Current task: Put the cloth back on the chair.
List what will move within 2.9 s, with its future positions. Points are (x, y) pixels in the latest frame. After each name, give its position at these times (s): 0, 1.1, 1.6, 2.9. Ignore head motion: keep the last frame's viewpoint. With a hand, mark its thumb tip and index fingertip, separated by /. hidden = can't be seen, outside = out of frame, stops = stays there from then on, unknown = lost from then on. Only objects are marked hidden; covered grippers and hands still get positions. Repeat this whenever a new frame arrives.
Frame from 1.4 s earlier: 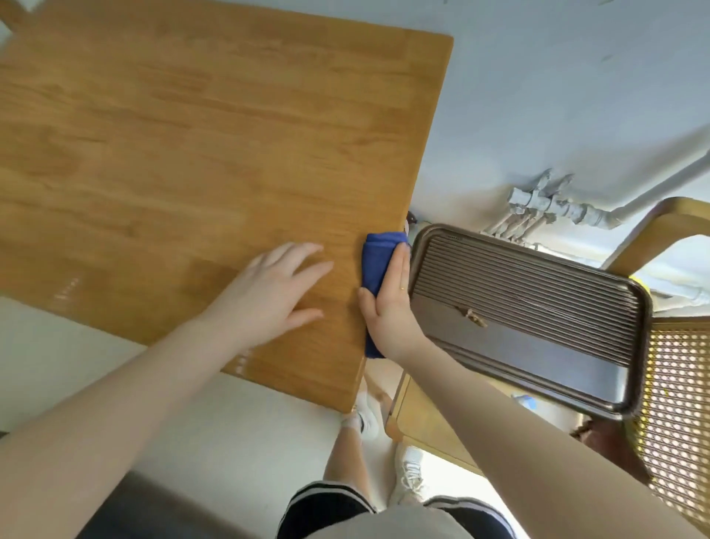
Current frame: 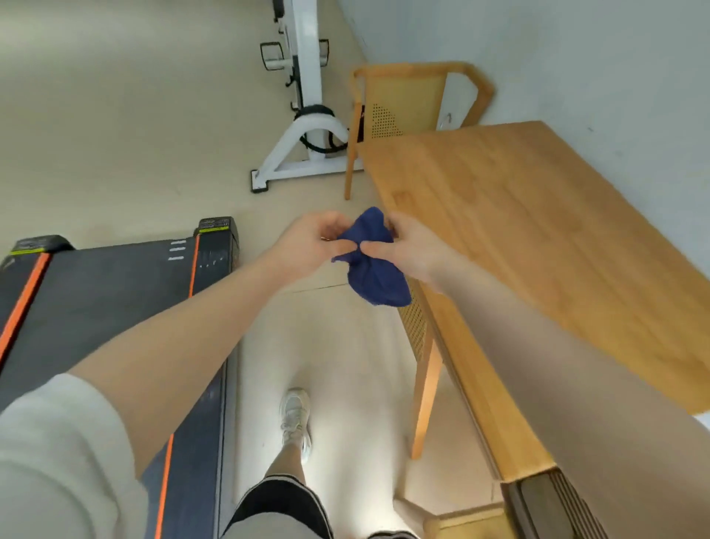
blue cloth: (374, 262) (297, 21) outside (390, 5)
left hand: (349, 247)/(358, 239) (291, 12)/(290, 9) outside (381, 17)/(386, 21)
right hand: (361, 244)/(364, 237) (303, 12)/(303, 11) outside outside

